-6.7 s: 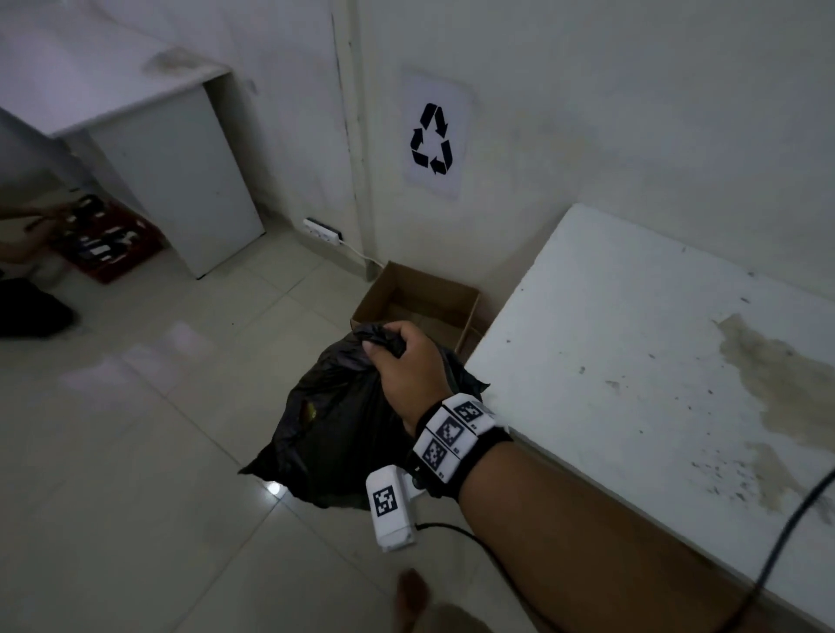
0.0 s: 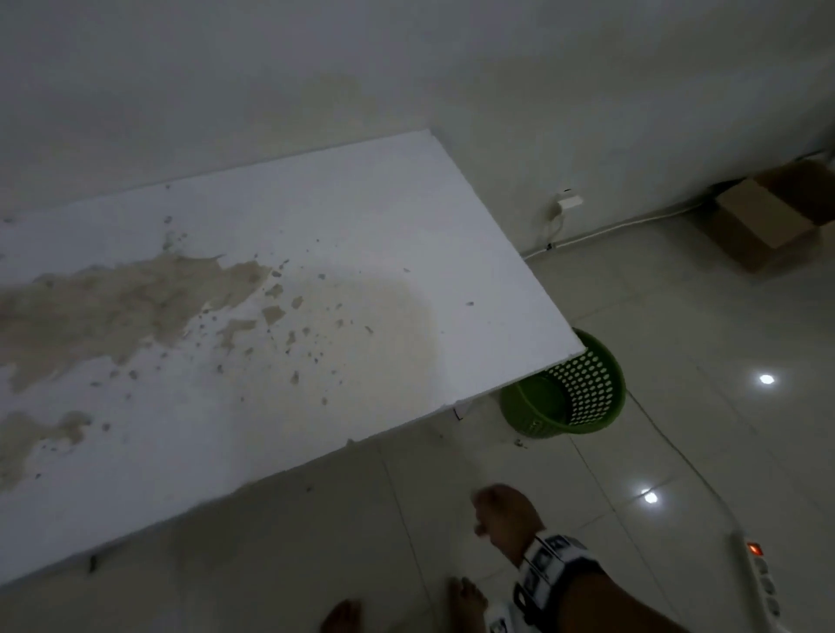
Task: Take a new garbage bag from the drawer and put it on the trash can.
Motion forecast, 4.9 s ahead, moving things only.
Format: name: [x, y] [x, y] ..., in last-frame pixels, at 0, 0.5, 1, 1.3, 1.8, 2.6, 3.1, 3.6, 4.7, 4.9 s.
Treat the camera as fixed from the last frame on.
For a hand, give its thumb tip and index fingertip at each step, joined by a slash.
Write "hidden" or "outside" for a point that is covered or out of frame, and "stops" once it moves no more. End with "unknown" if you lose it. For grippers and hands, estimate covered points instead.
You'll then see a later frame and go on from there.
white desk drawer: hidden hidden hidden [445, 443] [455, 455] [462, 408] hidden hidden [390, 415] [390, 415]
empty black garbage bag: hidden hidden [435, 429] [435, 429] [457, 438] [331, 489] [425, 576] [470, 523] outside outside

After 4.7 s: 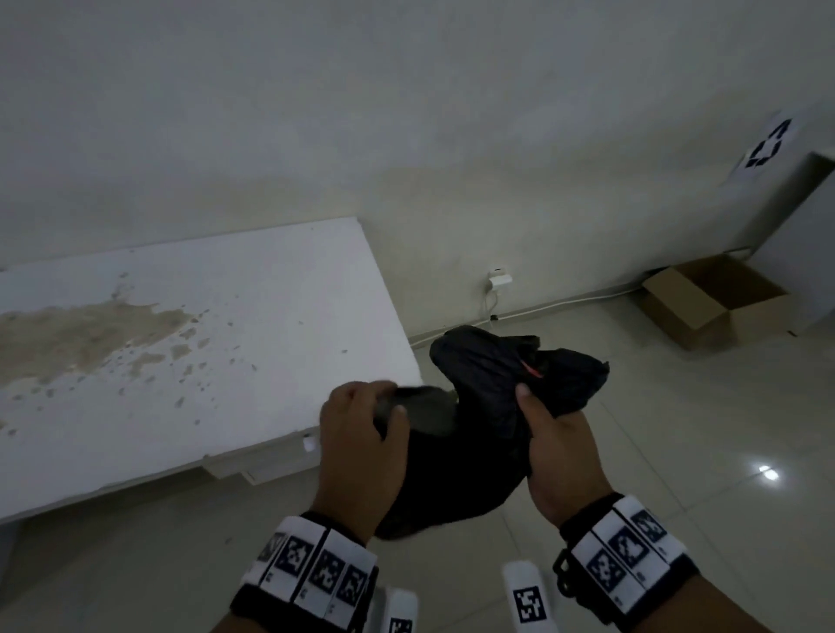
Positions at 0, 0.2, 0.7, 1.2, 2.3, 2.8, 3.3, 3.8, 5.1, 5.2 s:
empty black garbage bag: [476, 424] [554, 429] [607, 392] [614, 327] [570, 306] [571, 381] [534, 434] [495, 448] stops
left hand: [398, 406]/[397, 383] [531, 383]/[537, 387] [519, 348]/[536, 356] [542, 299]/[559, 301] [494, 322]/[504, 320] [475, 390]/[487, 389] [463, 430]/[472, 424] [443, 442]/[426, 426] [445, 462]/[438, 469] [450, 470]/[450, 474]
right hand: [524, 384]/[515, 367] [564, 382]/[551, 366] [618, 398]/[616, 399] [650, 296]/[640, 266] [586, 309]/[583, 307] [596, 356]/[576, 355] [542, 398]/[535, 388] [521, 409]/[517, 391] [526, 432]/[529, 436] [528, 437]/[531, 440]

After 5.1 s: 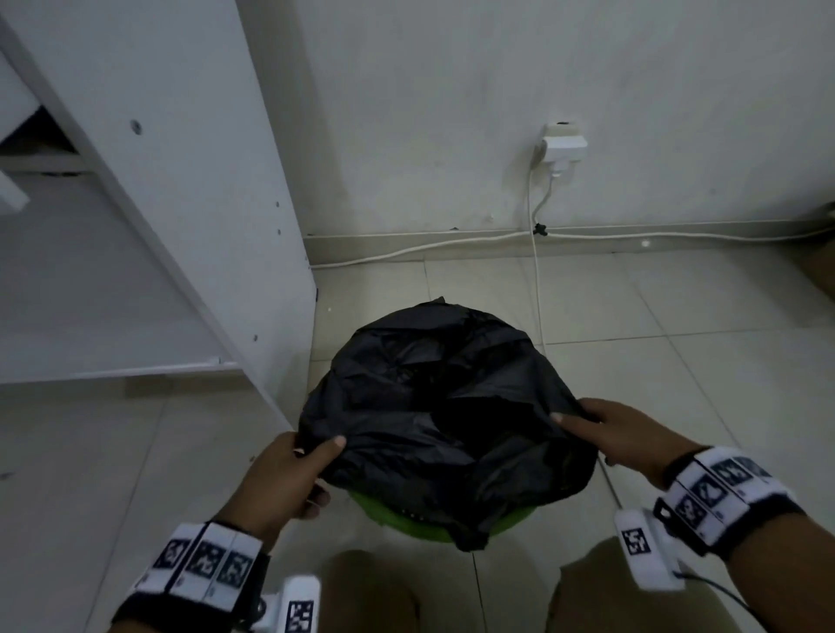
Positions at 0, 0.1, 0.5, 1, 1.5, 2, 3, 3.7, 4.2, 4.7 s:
empty black garbage bag: [444, 411] [446, 419] [453, 383] [460, 409] [456, 391] [454, 409] [452, 397] [457, 400] [447, 388] [444, 374]
green plastic trash basket: [431, 519] [431, 519] [454, 484] hidden hidden hidden hidden hidden hidden hidden
left hand: [343, 436]/[332, 449] [347, 457]/[350, 465] [346, 440]/[354, 435] [335, 467]/[358, 455] [338, 377]/[358, 377] [331, 372]/[359, 392] [396, 419]/[391, 422] [415, 459]/[403, 475] [399, 435]/[347, 439] [413, 459]/[423, 452]
right hand: [553, 413]/[558, 424] [553, 425]/[562, 435] [553, 423]/[548, 425] [586, 437]/[568, 430] [567, 383]/[558, 384] [563, 357]/[545, 398] [518, 431]/[508, 421] [513, 466]/[512, 484] [486, 464]/[515, 477] [451, 443]/[437, 447]

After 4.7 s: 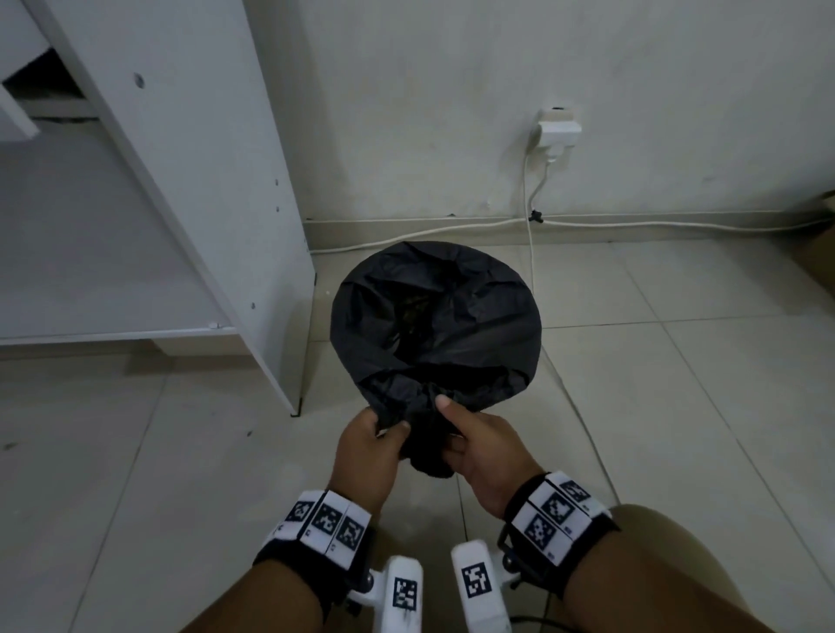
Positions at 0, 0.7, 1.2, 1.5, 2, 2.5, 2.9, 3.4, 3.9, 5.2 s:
left hand: [404, 421]/[414, 415] [418, 441]/[429, 434] [409, 424]/[405, 427] [401, 428]/[386, 442] [395, 429]/[401, 416] [419, 443]/[430, 432] [423, 433]/[429, 432] [406, 431]/[398, 439] [421, 442]/[436, 447] [422, 434]/[429, 441]
right hand: [439, 403]/[427, 410] [419, 457]/[413, 429] [455, 428]/[438, 436] [461, 431]/[451, 430] [471, 440]/[450, 437] [423, 424]/[408, 434] [419, 427]/[410, 434] [454, 441]/[458, 441] [429, 436]/[431, 454] [434, 439]/[425, 440]

